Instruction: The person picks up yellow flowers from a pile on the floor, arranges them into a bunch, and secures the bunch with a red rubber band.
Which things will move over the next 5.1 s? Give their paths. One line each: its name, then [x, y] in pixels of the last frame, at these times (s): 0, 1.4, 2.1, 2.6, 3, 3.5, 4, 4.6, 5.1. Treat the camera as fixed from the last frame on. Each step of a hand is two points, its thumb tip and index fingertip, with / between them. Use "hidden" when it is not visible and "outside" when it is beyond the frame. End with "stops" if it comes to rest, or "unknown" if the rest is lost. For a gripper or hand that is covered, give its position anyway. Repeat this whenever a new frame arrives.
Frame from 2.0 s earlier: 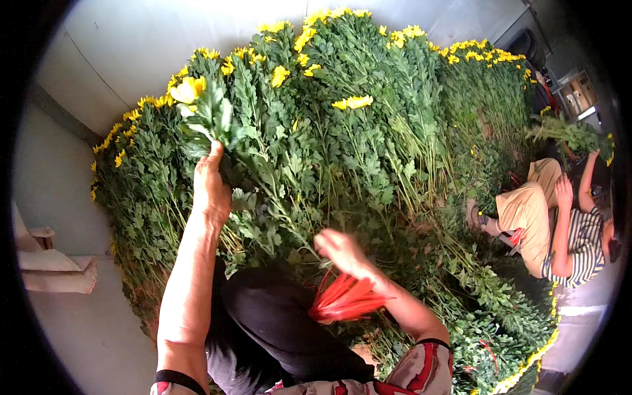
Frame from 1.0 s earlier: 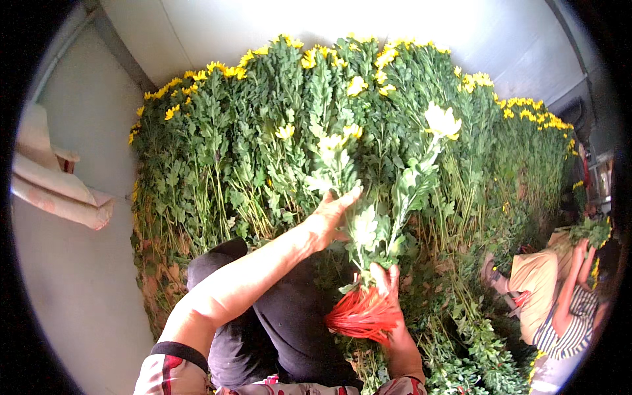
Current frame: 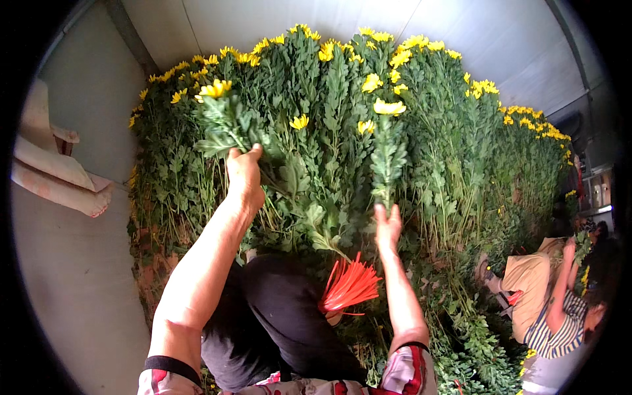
bunch of yellow flowers: [235, 138] [357, 130] [219, 149] [229, 137] [253, 138] [328, 130] [359, 136] [341, 135] [251, 134]
left hand: [258, 145]/[252, 144] [351, 146]/[353, 147] [235, 160]/[234, 160] [246, 150]/[247, 150] [271, 151]/[270, 152] [338, 143]/[339, 145] [363, 152]/[370, 158] [354, 158]/[354, 157] [274, 152]/[277, 146]
right hand: [377, 205]/[386, 204] [372, 206]/[373, 198] [299, 234]/[306, 226] [344, 214]/[351, 206] [347, 211]/[349, 209] [416, 219]/[413, 224] [382, 230]/[379, 235] [357, 231]/[350, 231] [365, 169]/[370, 165]

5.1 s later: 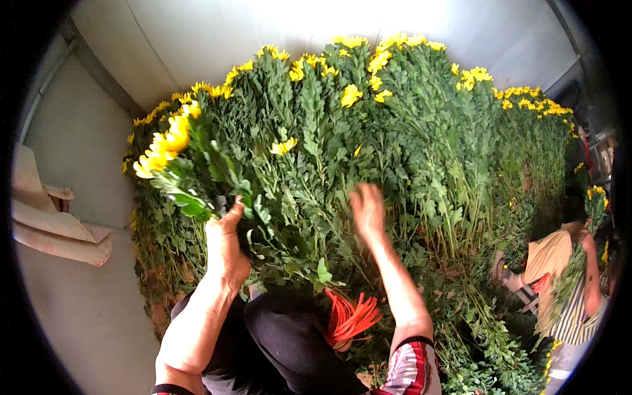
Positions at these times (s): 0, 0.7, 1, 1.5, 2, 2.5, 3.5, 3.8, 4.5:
bunch of yellow flowers: [212, 188] [229, 192] [243, 178] [239, 170] [278, 160] [297, 168] [205, 207] [217, 207] [250, 209]
left hand: [239, 202]/[242, 194] [258, 212]/[255, 205] [265, 202]/[263, 195] [257, 178]/[267, 179] [277, 190]/[288, 179] [291, 197]/[304, 192] [239, 217]/[234, 205] [250, 226]/[240, 209] [285, 237]/[270, 218]
right hand: [353, 193]/[358, 186] [313, 158]/[330, 148] [326, 153]/[331, 146] [391, 201]/[397, 190] [344, 249]/[355, 235] [351, 259]/[357, 249] [329, 256]/[335, 241] [353, 237]/[360, 226] [344, 166]/[357, 157]

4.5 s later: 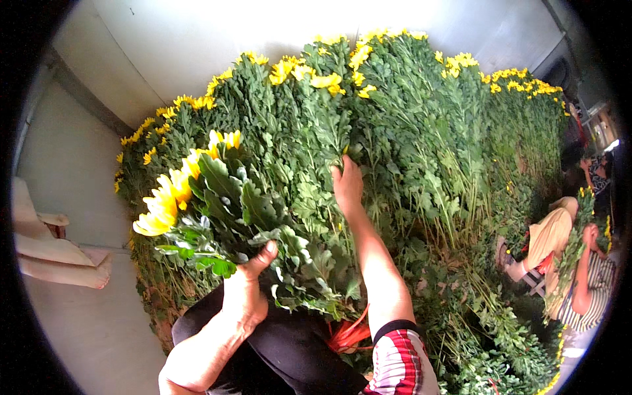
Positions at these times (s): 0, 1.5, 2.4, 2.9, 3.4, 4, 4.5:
bunch of yellow flowers: [237, 222] [193, 242] [200, 218] [174, 230] [216, 216] [222, 213] [230, 204]
left hand: [276, 248]/[259, 229] [220, 266]/[223, 265] [239, 236]/[240, 217] [209, 235]/[197, 218] [253, 235]/[241, 218] [257, 231]/[252, 216] [260, 225]/[250, 209]
right hand: [334, 166]/[347, 155] [386, 128]/[390, 118] [446, 72]/[466, 78] [377, 195]/[400, 169] [387, 214]/[407, 206] [428, 202]/[427, 202] [394, 220]/[406, 214]

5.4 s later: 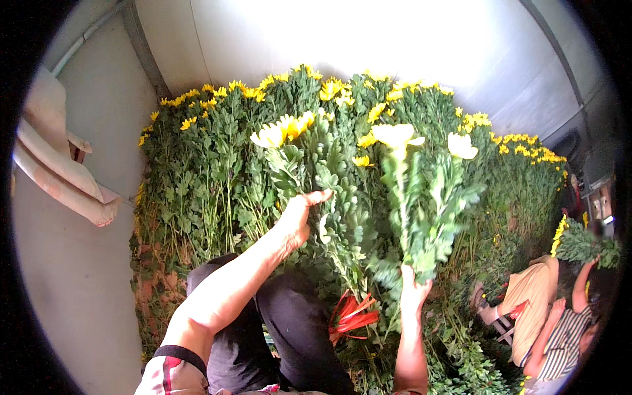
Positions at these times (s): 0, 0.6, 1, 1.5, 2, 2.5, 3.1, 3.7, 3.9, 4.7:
bunch of yellow flowers: [311, 178] [344, 203] [335, 203] [292, 200] [292, 208] [302, 211] [295, 200] [302, 197] [247, 203] [260, 205]
left hand: [330, 191]/[331, 194] [350, 235]/[355, 233] [342, 228]/[345, 224] [310, 216]/[306, 212] [313, 228]/[310, 223] [319, 227]/[316, 221] [313, 210]/[315, 206] [325, 220]/[327, 216] [278, 220]/[278, 215] [286, 222]/[285, 218]
right hand: [406, 265]/[415, 260] [349, 294]/[355, 286] [331, 275]/[357, 238] [398, 223]/[406, 222] [386, 225]/[401, 211] [365, 220]/[373, 211] [377, 219]/[374, 218] [322, 266]/[343, 225] [342, 236]/[342, 218] [364, 206]/[367, 193]

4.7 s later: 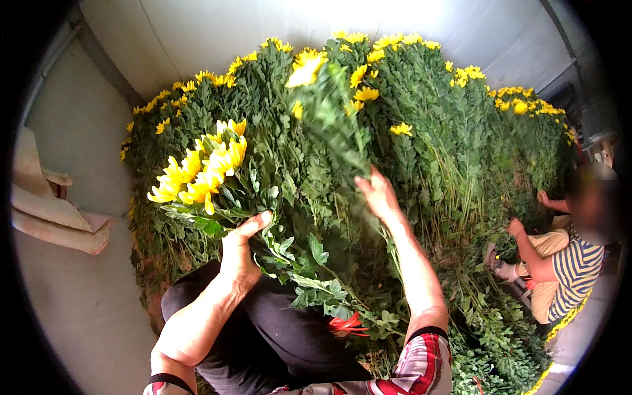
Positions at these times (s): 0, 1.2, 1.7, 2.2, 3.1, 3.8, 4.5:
bunch of yellow flowers: [237, 202] [293, 196] [282, 185] [269, 194] [256, 213] [276, 205] [279, 209]
left hand: [267, 217]/[268, 212] [308, 222]/[312, 218] [300, 209]/[308, 204] [290, 205]/[294, 203] [282, 234]/[282, 226] [304, 229]/[303, 222] [304, 232]/[298, 220]
right hand: [358, 181]/[360, 166] [345, 233]/[354, 211] [402, 264]/[405, 260] [384, 235]/[386, 223] [357, 189]/[367, 179] [400, 207]/[401, 212] [355, 218]/[383, 203]

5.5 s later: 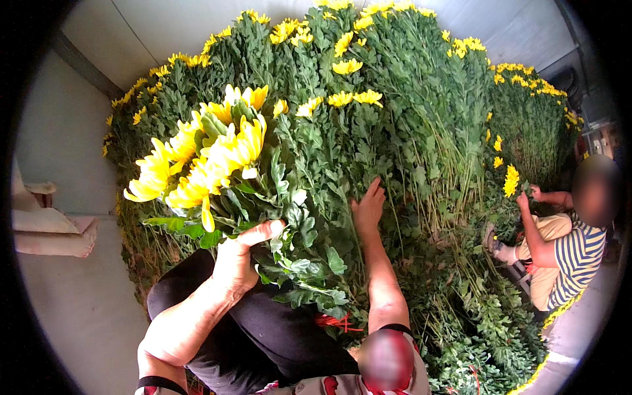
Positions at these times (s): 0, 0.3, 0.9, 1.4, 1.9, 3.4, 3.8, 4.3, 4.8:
bunch of yellow flowers: [247, 197] [245, 200] [235, 201] [237, 189] [261, 159] [257, 147] [274, 210] [272, 301] [266, 333]
left hand: [276, 228]/[277, 216] [275, 231]/[273, 214] [264, 228]/[265, 213] [263, 209]/[267, 198] [283, 176]/[269, 162] [245, 227]/[254, 200] [223, 296]/[248, 259] outside/[206, 354] [242, 338]/[213, 312]
right hand: [354, 197]/[379, 179] [353, 197]/[375, 178] [328, 191]/[366, 174] [347, 200]/[375, 176] [450, 235]/[484, 193] [327, 254]/[337, 248] [333, 293]/[333, 276] [183, 329]/[176, 313] [322, 383]/[315, 375]

